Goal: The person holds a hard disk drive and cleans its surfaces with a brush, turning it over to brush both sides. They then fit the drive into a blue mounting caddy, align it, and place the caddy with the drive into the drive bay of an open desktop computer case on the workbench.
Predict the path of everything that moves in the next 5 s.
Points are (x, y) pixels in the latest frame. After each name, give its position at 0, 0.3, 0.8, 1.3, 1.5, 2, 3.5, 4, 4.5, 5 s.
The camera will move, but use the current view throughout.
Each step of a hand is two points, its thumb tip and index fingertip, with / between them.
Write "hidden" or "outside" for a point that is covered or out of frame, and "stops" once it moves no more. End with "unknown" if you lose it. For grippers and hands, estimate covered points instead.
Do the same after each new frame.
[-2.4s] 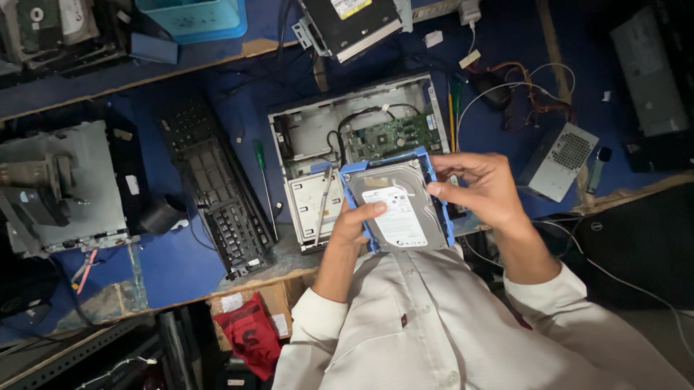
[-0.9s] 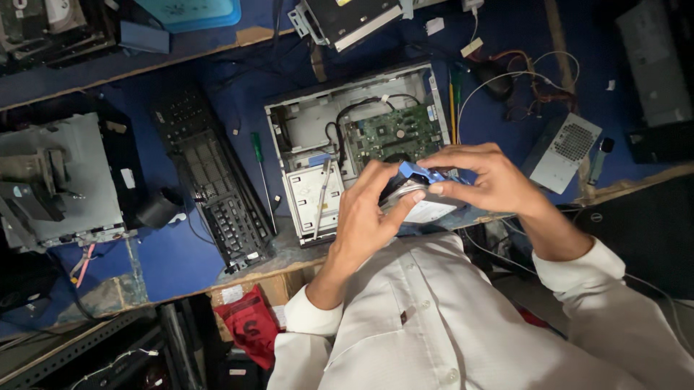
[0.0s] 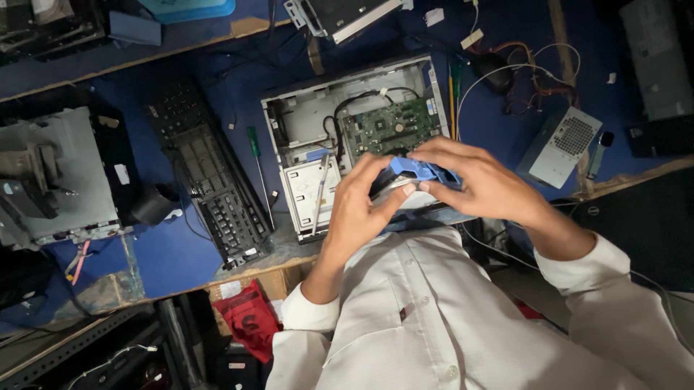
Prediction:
silver hard disk drive: (416, 192) (415, 192) (420, 200) (423, 207) (423, 206) (423, 202) (413, 192) (417, 200) (424, 207) (422, 214)
blue plastic drive caddy: (419, 180) (418, 180) (419, 187) (417, 196) (418, 196) (416, 197) (410, 185) (418, 196) (422, 202) (413, 210)
left hand: (410, 188)/(396, 161) (414, 187)/(398, 158) (417, 184)/(403, 165) (407, 179)/(403, 168) (406, 181)/(402, 170) (409, 189)/(405, 167) (398, 193)/(394, 142) (392, 169)/(398, 150) (407, 183)/(403, 162) (412, 192)/(404, 174)
right hand: (424, 189)/(411, 160) (423, 188)/(415, 160) (426, 189)/(419, 164) (430, 187)/(415, 163) (429, 187)/(413, 163) (424, 181)/(411, 158) (416, 180)/(415, 152) (415, 179)/(407, 156) (411, 201)/(415, 171) (416, 200)/(417, 165)

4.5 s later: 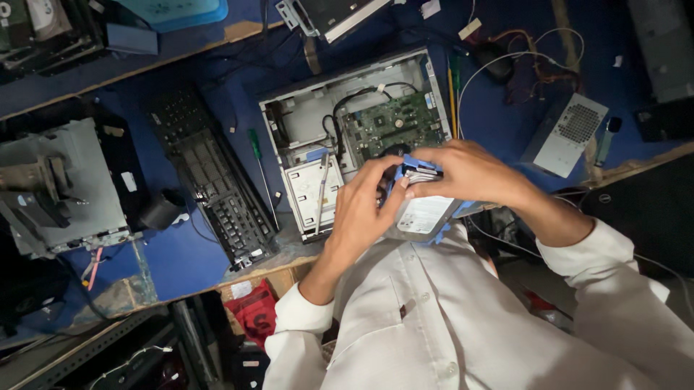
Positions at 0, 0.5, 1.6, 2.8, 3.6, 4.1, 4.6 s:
silver hard disk drive: (423, 204) (421, 210) (436, 225) (422, 172) (412, 174) (397, 158) (377, 173)
blue plastic drive caddy: (421, 198) (412, 207) (432, 220) (419, 165) (410, 170) (398, 155) (374, 169)
left hand: (404, 180)/(399, 159) (410, 189)/(401, 171) (411, 205)/(400, 190) (399, 169)/(376, 149) (382, 168)/(366, 143) (372, 194)/(347, 154) (358, 176)/(350, 158)
right hand: (410, 197)/(414, 167) (415, 196)/(415, 161) (420, 212)/(420, 190) (454, 127)/(440, 122) (447, 124)/(429, 120) (412, 145)/(424, 106) (420, 164)/(441, 130)

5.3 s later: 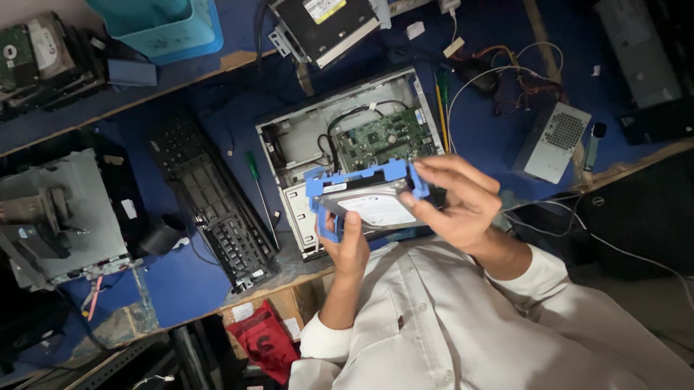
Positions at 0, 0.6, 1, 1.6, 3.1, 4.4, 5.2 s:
silver hard disk drive: (367, 205) (359, 177) (350, 171) (345, 167) (380, 142) (349, 171) (302, 142)
blue plastic drive caddy: (365, 194) (355, 172) (348, 168) (345, 165) (379, 140) (348, 176) (301, 139)
left hand: (353, 216)/(342, 196) (341, 192)/(330, 180) (349, 197)/(323, 180) (347, 192)/(317, 175) (365, 144)/(323, 105) (359, 193)/(331, 177) (308, 198)/(286, 191)
right hand: (406, 192)/(418, 165) (386, 171)/(389, 128) (404, 174)/(405, 149) (397, 188)/(405, 142) (421, 139)/(403, 120) (373, 200)/(362, 166) (327, 141)/(305, 125)

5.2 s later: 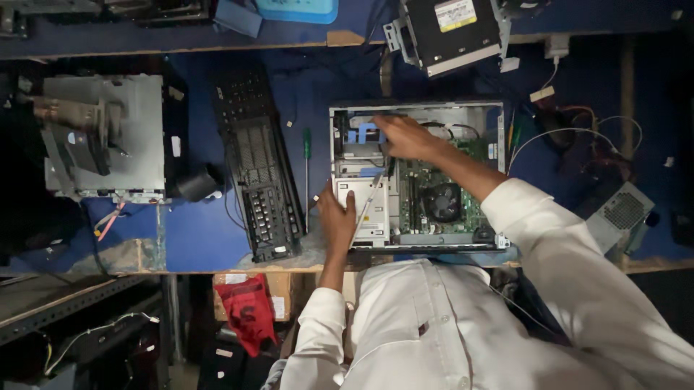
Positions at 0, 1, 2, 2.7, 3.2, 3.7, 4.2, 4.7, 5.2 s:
left hand: (352, 194)/(331, 180) (352, 195)/(330, 183) (351, 195)/(330, 182) (352, 195)/(330, 183) (352, 195)/(330, 182) (351, 195)/(329, 183) (351, 194)/(329, 181) (351, 194)/(329, 180) (354, 169)/(345, 147)
right hand: (389, 145)/(374, 123) (387, 138)/(377, 109) (385, 137)/(375, 105) (383, 155)/(369, 124) (383, 157)/(369, 142) (381, 157)/(366, 144) (377, 157)/(373, 153) (375, 159)/(373, 156) (388, 126)/(395, 123)

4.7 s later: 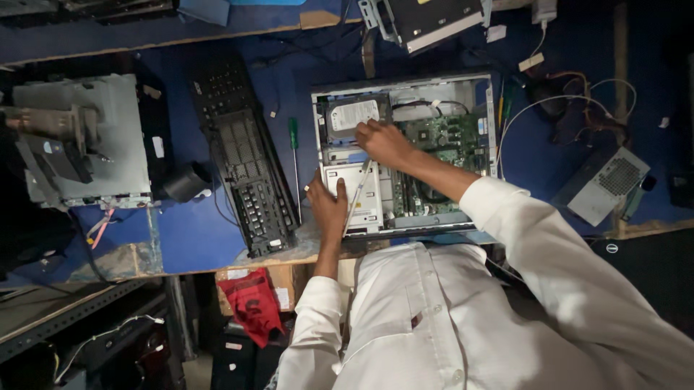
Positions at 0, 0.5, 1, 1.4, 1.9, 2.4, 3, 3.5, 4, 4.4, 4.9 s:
left hand: (341, 180)/(318, 168) (341, 154)/(330, 133) (348, 141)/(349, 133) (346, 138)/(344, 125) (345, 148)/(345, 137) (348, 146)/(348, 132) (347, 136)/(329, 117) (353, 138)/(340, 117) (351, 136)/(332, 104) (342, 130)/(296, 106) (348, 131)/(330, 107)
right hand: (362, 142)/(360, 139) (372, 107)/(381, 103) (375, 107)/(372, 101) (374, 103)/(375, 97) (370, 114)/(370, 106) (368, 116)/(369, 104) (364, 120)/(371, 106) (369, 105)/(368, 99) (359, 117)/(370, 99) (359, 130)/(372, 109) (364, 123)/(381, 101)

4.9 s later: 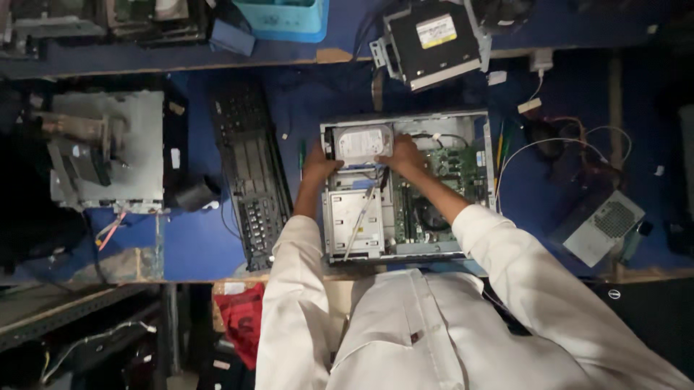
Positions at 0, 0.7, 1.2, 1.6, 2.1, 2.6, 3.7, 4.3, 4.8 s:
left hand: (352, 158)/(337, 135) (331, 147)/(322, 138) (330, 145)/(321, 132) (329, 142)/(321, 130) (358, 162)/(348, 143) (360, 164)/(361, 160) (353, 155)/(359, 148) (343, 166)/(320, 137) (340, 172)/(320, 137)
right hand: (367, 152)/(385, 133) (377, 129)/(379, 124) (364, 133)/(378, 120) (365, 129)/(370, 127) (386, 157)/(398, 136) (479, 205)/(502, 187) (481, 205)/(490, 196) (348, 162)/(349, 148) (346, 152)/(352, 145)

